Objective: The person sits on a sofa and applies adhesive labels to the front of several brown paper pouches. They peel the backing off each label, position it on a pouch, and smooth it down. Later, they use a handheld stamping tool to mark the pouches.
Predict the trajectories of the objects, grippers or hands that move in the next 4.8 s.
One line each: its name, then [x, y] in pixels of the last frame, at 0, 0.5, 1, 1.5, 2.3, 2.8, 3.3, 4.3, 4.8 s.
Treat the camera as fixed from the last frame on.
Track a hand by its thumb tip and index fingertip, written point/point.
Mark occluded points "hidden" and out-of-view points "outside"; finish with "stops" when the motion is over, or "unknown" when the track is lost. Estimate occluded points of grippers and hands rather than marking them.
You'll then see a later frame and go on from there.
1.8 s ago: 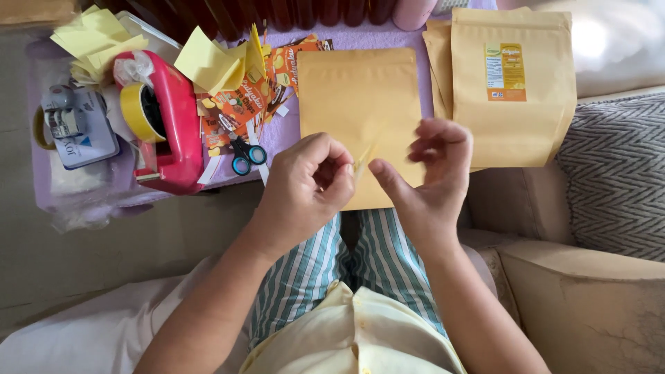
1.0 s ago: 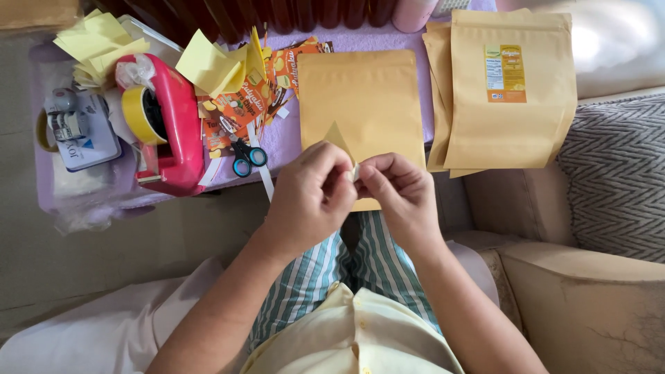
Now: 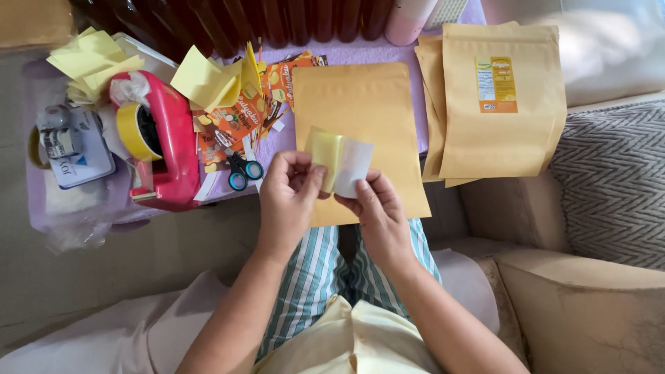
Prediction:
orange and yellow adhesive label: [350, 166] [356, 165] [350, 155] [347, 118] [350, 121] [351, 122] [353, 120] [345, 112] [343, 128]
yellow label backing paper: [325, 159] [347, 151] [336, 141] [333, 98] [337, 102] [337, 102] [342, 110] [352, 126] [367, 215]
left hand: [319, 168]/[311, 164] [325, 168]/[339, 152] [343, 149]/[338, 151] [329, 115]/[322, 105] [332, 117]/[332, 111] [331, 117]/[332, 110] [335, 122]/[336, 92] [327, 132]/[333, 126] [329, 205]/[341, 208]
right hand: [362, 182]/[353, 174] [360, 178]/[346, 161] [338, 146]/[349, 151] [359, 117]/[371, 99] [365, 114]/[368, 109] [363, 115]/[364, 110] [364, 116]/[361, 94] [333, 101]/[332, 96] [332, 107]/[332, 96]

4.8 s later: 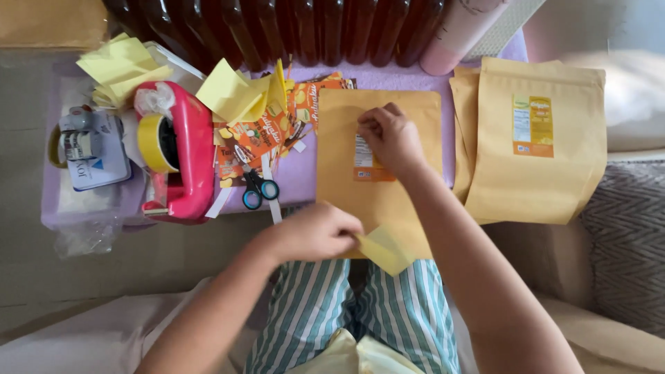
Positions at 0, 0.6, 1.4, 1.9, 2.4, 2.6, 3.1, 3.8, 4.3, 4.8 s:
orange and yellow adhesive label: [369, 154] [369, 156] [438, 159] [583, 111] [541, 124] [521, 139] [400, 164] [363, 177] [360, 182] [369, 175]
yellow label backing paper: [386, 250] [230, 81] stops
brown paper pouch: [379, 172] [379, 172] [437, 181] [578, 137] [529, 148] [510, 165] [398, 190] [369, 204] [363, 208] [373, 200]
JOY ink pad tin: [98, 154] [98, 154] [98, 154] [98, 154] [98, 154] [98, 154] [98, 154] [98, 154] [92, 145] [84, 122]
date stamp with red tip: [79, 136] [79, 136] [79, 136] [79, 136] [79, 136] [79, 136] [79, 136] [79, 136] [85, 124] [71, 101]
left hand: [349, 241]/[361, 244] [288, 156]/[273, 138] [349, 222]/[344, 183] [419, 209]/[417, 188] [491, 198]/[456, 163] [462, 185]/[439, 152] [333, 243]/[310, 185] [60, 134]/[12, 119] [119, 162]/[39, 112] [109, 165]/outside
right hand: [360, 131]/[362, 120] [346, 196]/[358, 134] [502, 225]/[509, 210] [643, 163]/[655, 141] [564, 167]/[578, 156] [556, 185]/[566, 161] [453, 216]/[472, 166] [409, 216]/[443, 175] [414, 228]/[436, 192] [413, 230]/[438, 198]

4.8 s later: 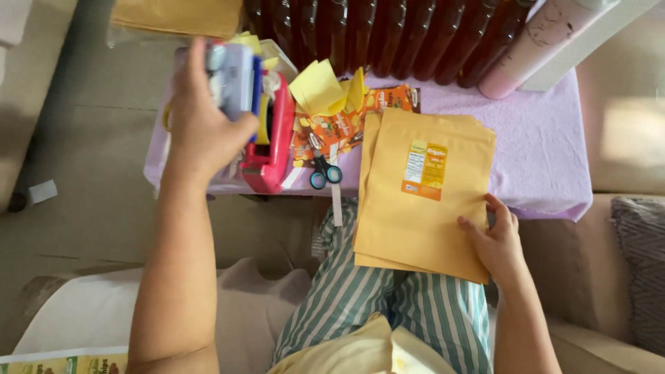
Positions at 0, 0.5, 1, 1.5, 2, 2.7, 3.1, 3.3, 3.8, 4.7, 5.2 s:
brown paper pouch: [426, 193] [436, 180] stops
JOY ink pad tin: [235, 83] [342, 142] [330, 121] [331, 112] stops
date stamp with red tip: [216, 71] [347, 126] [326, 82] [330, 99] [340, 116] [327, 113] [329, 122] [325, 124] [327, 127] [412, 149] [422, 151]
left hand: [246, 117]/[199, 37] [328, 166]/[353, 120] [314, 91]/[327, 77] [356, 83]/[343, 97] [340, 75]/[346, 98] [339, 110]/[326, 95] [337, 122]/[338, 102] [333, 127]/[339, 103] [334, 131]/[342, 108] [417, 157]/[432, 122] [426, 152]/[445, 124]
right hand: [464, 219]/[486, 198] [468, 218]/[502, 189] [474, 215]/[498, 189] [473, 216]/[494, 190] [471, 215]/[494, 190] [477, 209]/[508, 178] [475, 207]/[503, 179] [477, 206]/[504, 179] [466, 195]/[503, 176] [462, 191]/[497, 165] [463, 192]/[498, 165]

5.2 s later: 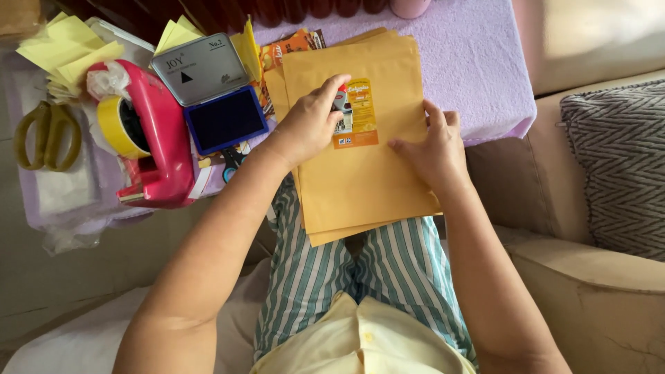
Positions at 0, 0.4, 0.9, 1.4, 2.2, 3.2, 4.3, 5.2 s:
orange and yellow adhesive label: [355, 113] [355, 113] [355, 113] [457, 79] [487, 65] [480, 73] stops
brown paper pouch: [362, 135] [362, 135] [362, 135] [471, 96] [501, 86] [418, 66] stops
date stamp with red tip: [342, 108] [347, 116] [287, 86] [208, 102] [217, 110] [224, 114] [332, 119] [283, 117]
left hand: [340, 113]/[350, 73] [342, 129]/[351, 95] [285, 93]/[270, 55] [207, 109]/[189, 72] [218, 118]/[204, 88] [225, 123]/[217, 95] [329, 129]/[335, 90] [283, 125]/[262, 86]
right hand: [394, 147]/[427, 104] [393, 148]/[426, 105] [394, 142]/[428, 105] [530, 104]/[548, 88] [559, 68]/[561, 50] [344, 168]/[343, 141] [345, 168]/[345, 148] [366, 226]/[360, 202]

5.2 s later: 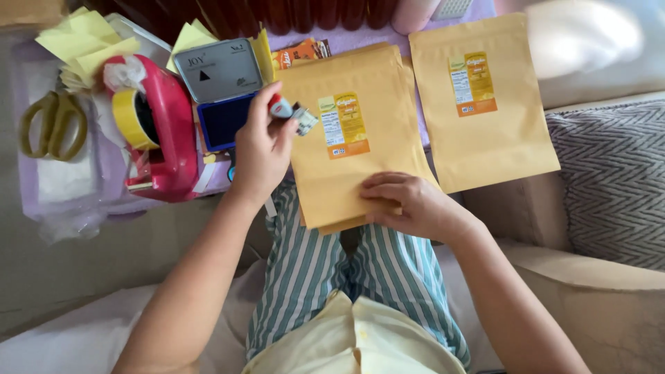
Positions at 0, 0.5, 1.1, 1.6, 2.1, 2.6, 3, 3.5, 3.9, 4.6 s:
brown paper pouch: [353, 139] [357, 101] [518, 90] [489, 105] stops
brown paper pouch: hidden [361, 140] [361, 140] [361, 140] [361, 140] [361, 140] [361, 140] [361, 140] [359, 131] [573, 76]
date stamp with red tip: [294, 114] [221, 108] [224, 110] [224, 111] [229, 112] [341, 114] [344, 114] [350, 123] [310, 99] [222, 111]
left hand: [293, 122]/[278, 84] [222, 112]/[209, 80] [219, 117]/[213, 87] [224, 116]/[219, 92] [232, 118]/[224, 87] [341, 121]/[345, 83] [342, 120]/[347, 85] [345, 135]/[351, 106] [315, 107]/[300, 73] [220, 119]/[209, 87]
right hand: [368, 219]/[362, 197] [425, 147]/[413, 136] [615, 180]/[590, 165] [512, 192]/[489, 177] [467, 153]/[449, 142] [350, 175]/[346, 154] [348, 176]/[346, 154] [361, 229]/[354, 192] [366, 208]/[357, 196] [594, 146]/[611, 144]

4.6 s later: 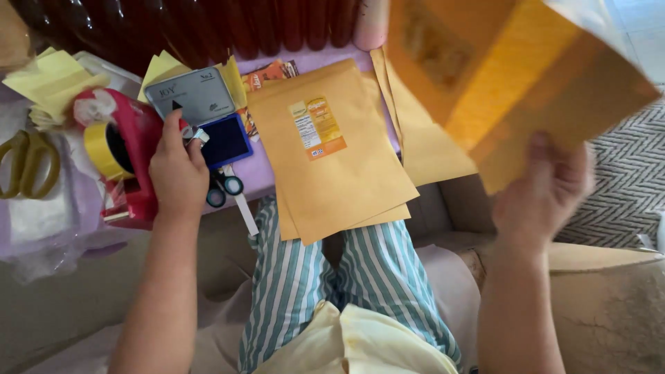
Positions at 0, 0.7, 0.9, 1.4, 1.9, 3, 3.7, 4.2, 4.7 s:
brown paper pouch: [509, 78] [439, 101] [432, 103] [432, 103] [432, 103] [432, 103] [432, 103] [432, 103] hidden
brown paper pouch: [330, 151] [330, 151] [330, 151] [330, 151] [330, 151] [330, 151] [315, 113] [482, 85] [431, 106]
date stamp with red tip: [194, 135] [193, 134] [196, 134] [280, 121] [305, 125] [202, 109] [194, 139] stops
left hand: [193, 142]/[179, 113] [193, 140]/[177, 113] [192, 142]/[181, 118] [279, 129]/[272, 92] [305, 130]/[305, 96] [204, 117]/[188, 83] [198, 147]/[183, 118] [191, 149]/[182, 122] [198, 146]/[182, 119]
right hand: [536, 138]/[548, 135] [474, 173]/[449, 158] [459, 187]/[438, 151] [345, 187]/[336, 160] [319, 191]/[315, 163] [323, 238]/[315, 200] [375, 161]/[367, 155] [489, 152]/[511, 132] [435, 187]/[424, 162]

